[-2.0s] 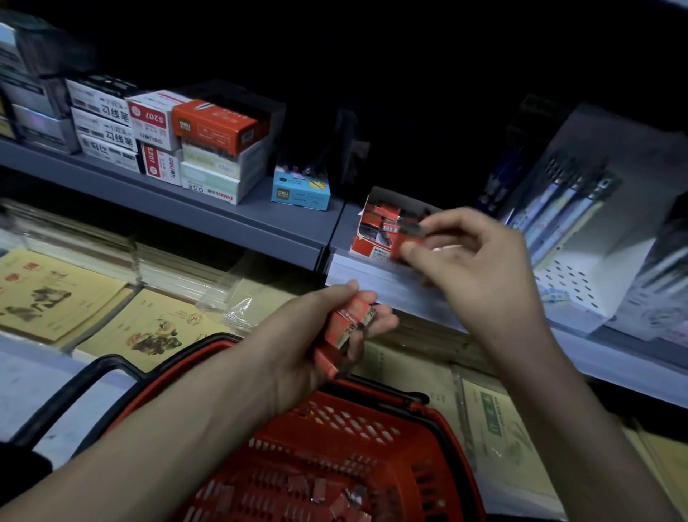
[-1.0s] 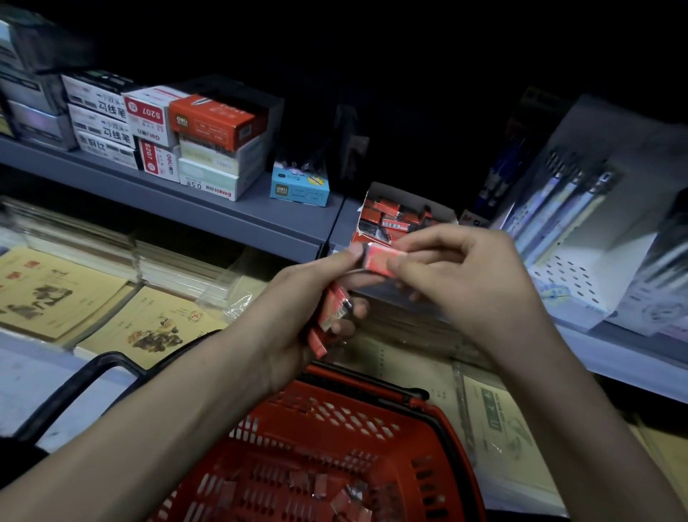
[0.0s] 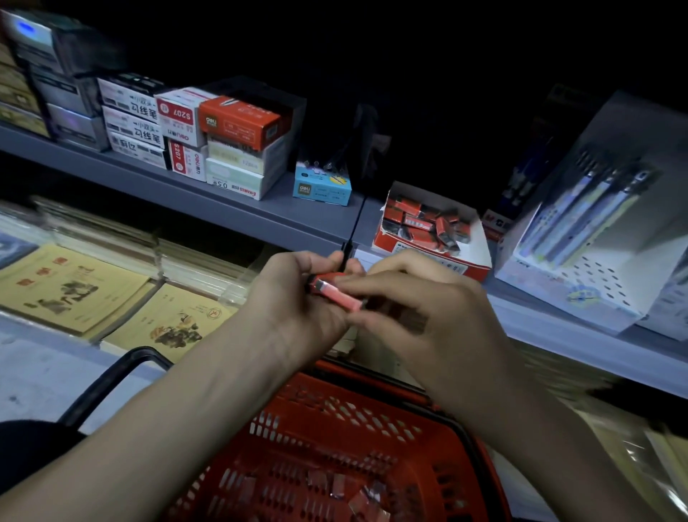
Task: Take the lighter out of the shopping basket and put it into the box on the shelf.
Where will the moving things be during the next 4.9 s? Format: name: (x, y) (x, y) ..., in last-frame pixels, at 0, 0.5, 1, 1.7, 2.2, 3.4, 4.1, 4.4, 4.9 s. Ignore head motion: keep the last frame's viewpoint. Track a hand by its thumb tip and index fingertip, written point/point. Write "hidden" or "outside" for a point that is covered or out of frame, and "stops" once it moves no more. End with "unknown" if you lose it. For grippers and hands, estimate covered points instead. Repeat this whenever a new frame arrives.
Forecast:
bunch of small red lighters: (326, 282) (358, 282) hidden hidden hidden hidden hidden hidden hidden
small red lighter: (339, 296) (480, 204) hidden hidden hidden hidden hidden hidden hidden
small red lighter: hidden hidden (390, 272) (429, 206) hidden hidden hidden hidden hidden
small red lighter: hidden hidden hidden (371, 264) (410, 226) hidden hidden hidden hidden
left hand: (344, 268)/(354, 255) (373, 261)/(384, 260) (398, 246)/(401, 276) (364, 248)/(374, 231) (381, 252)/(384, 230) (340, 446)/(344, 364) outside/(186, 489) outside outside
right hand: (352, 315)/(339, 284) (482, 216)/(482, 212) (394, 261)/(393, 250) (463, 204)/(437, 195) (422, 234)/(430, 214) (390, 465)/(397, 386) outside/(336, 503) outside outside

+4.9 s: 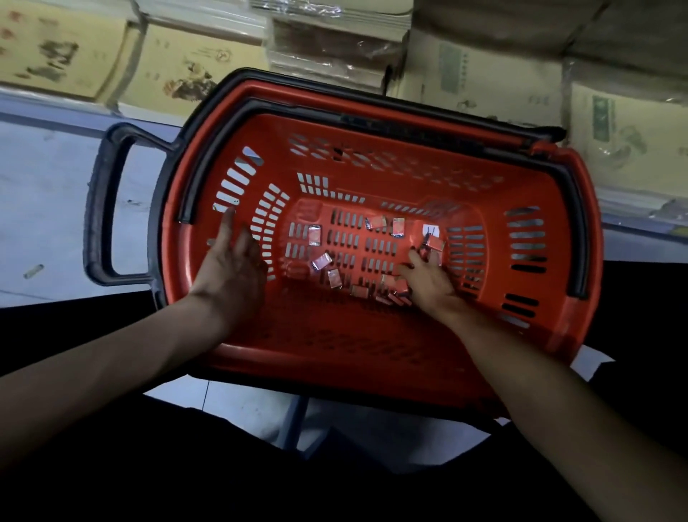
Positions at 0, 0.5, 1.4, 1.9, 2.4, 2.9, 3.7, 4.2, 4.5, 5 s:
bunch of small red lighters: hidden (400, 237) (410, 82) outside outside outside outside outside outside outside
left hand: (260, 283)/(258, 253) (270, 254)/(265, 229) (410, 27)/(454, 35) outside outside outside outside outside outside outside
right hand: (421, 286)/(399, 271) (397, 259)/(399, 246) (400, 93)/(383, 54) outside unknown

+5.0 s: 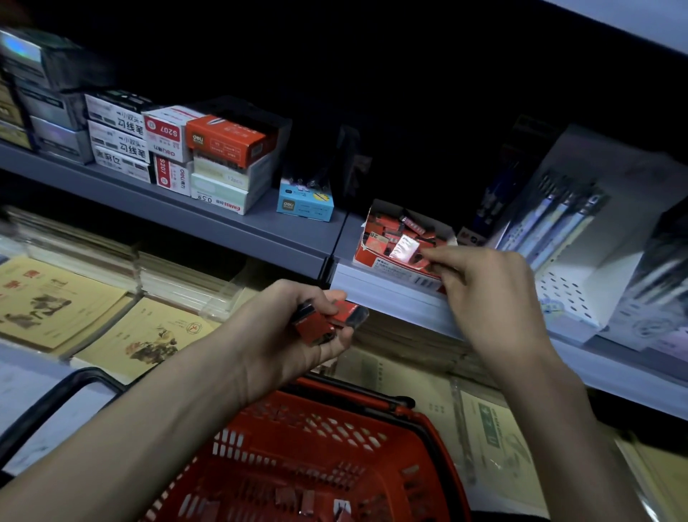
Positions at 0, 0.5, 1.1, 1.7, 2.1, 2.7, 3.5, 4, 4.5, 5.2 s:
bunch of small red lighters: (326, 320) (331, 318) (320, 312) (350, 323) (347, 315) (285, 397) hidden hidden hidden hidden
small red lighter: hidden (374, 288) (400, 248) hidden hidden hidden hidden hidden hidden hidden
left hand: (337, 314)/(357, 300) (368, 296)/(379, 279) (331, 304)/(349, 290) (370, 303)/(391, 306) (358, 302)/(388, 302) (305, 379)/(324, 379) (175, 481)/(195, 477) (177, 473)/(194, 472) (188, 480)/(196, 483) (262, 451)/(274, 478)
right hand: (453, 270)/(426, 252) (364, 293)/(366, 281) (435, 257)/(401, 238) (415, 278)/(415, 271) (403, 292)/(390, 283) (341, 437)/(330, 438) outside/(196, 507) unknown

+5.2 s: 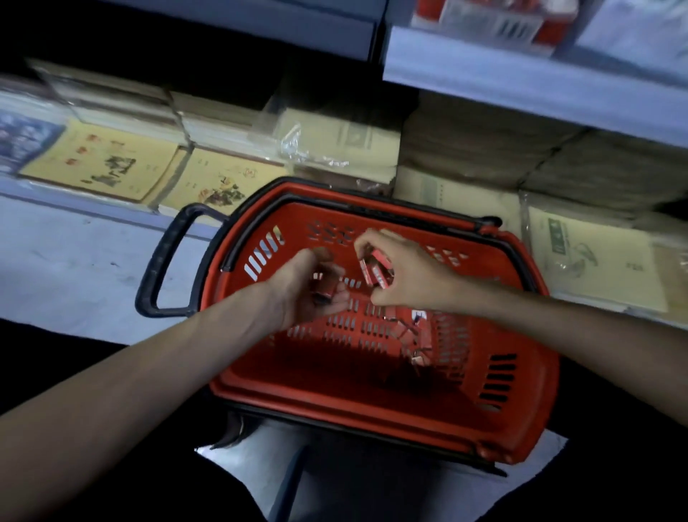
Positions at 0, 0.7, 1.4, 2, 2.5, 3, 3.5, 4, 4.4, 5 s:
bunch of small red lighters: (376, 269) (372, 179) (407, 158) (398, 116) (391, 116) (396, 123) (392, 106) (401, 114) (369, 101) (370, 57)
small red lighter: hidden hidden (412, 140) outside outside hidden hidden hidden hidden hidden
small red lighter: hidden hidden hidden hidden hidden (414, 72) outside hidden hidden hidden
small red lighter: hidden hidden hidden hidden hidden hidden hidden (448, 28) outside hidden
left hand: (335, 255)/(348, 272) (376, 151)/(415, 154) (426, 86)/(452, 111) (420, 72)/(438, 81) (401, 57)/(409, 79) (417, 34)/(425, 65) (413, 61)/(420, 68) (431, 19)/(439, 64) (383, 74)/(399, 58) (403, 15)/(419, 11)
right hand: (377, 294)/(363, 256) (394, 186)/(350, 142) (426, 118)/(432, 97) outside outside (428, 45)/(437, 23) outside (471, 4)/outside outside (420, 12)/(416, 1)

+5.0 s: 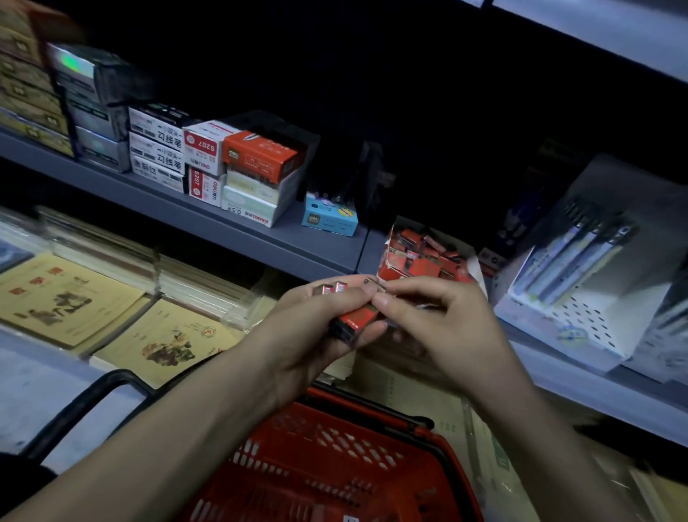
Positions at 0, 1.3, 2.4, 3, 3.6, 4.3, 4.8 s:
bunch of small red lighters: (344, 312) (339, 282) (340, 278) hidden hidden hidden hidden
small red lighter: hidden (363, 301) (450, 246) hidden hidden hidden hidden
small red lighter: hidden hidden hidden (430, 274) (473, 266) hidden hidden
small red lighter: hidden hidden hidden (350, 306) (360, 310) (467, 251) (462, 265)
left hand: (372, 293)/(383, 291) (360, 299)/(372, 254) (374, 285)/(374, 258) (383, 298)/(375, 310) (370, 286)/(382, 293) (393, 296)/(393, 282) (388, 327)/(395, 314)
right hand: (384, 297)/(381, 288) (366, 304)/(375, 294) (470, 241)/(447, 227) (453, 268)/(453, 258) (490, 265)/(468, 247) (478, 258)/(478, 246) (467, 291)/(456, 272)

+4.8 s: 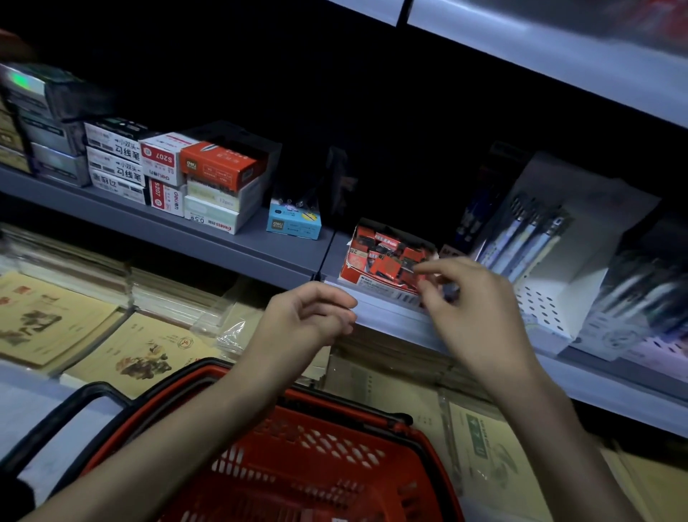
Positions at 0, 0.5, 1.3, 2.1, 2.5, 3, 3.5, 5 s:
bunch of small red lighters: hidden outside outside outside outside outside outside (255, 495)
left hand: (347, 323)/(352, 310) (323, 415)/(325, 359) outside/(189, 521) outside outside outside outside (239, 466)/(252, 500)
right hand: (420, 285)/(409, 268) (364, 432)/(375, 369) outside outside outside outside outside (232, 509)/(248, 470)

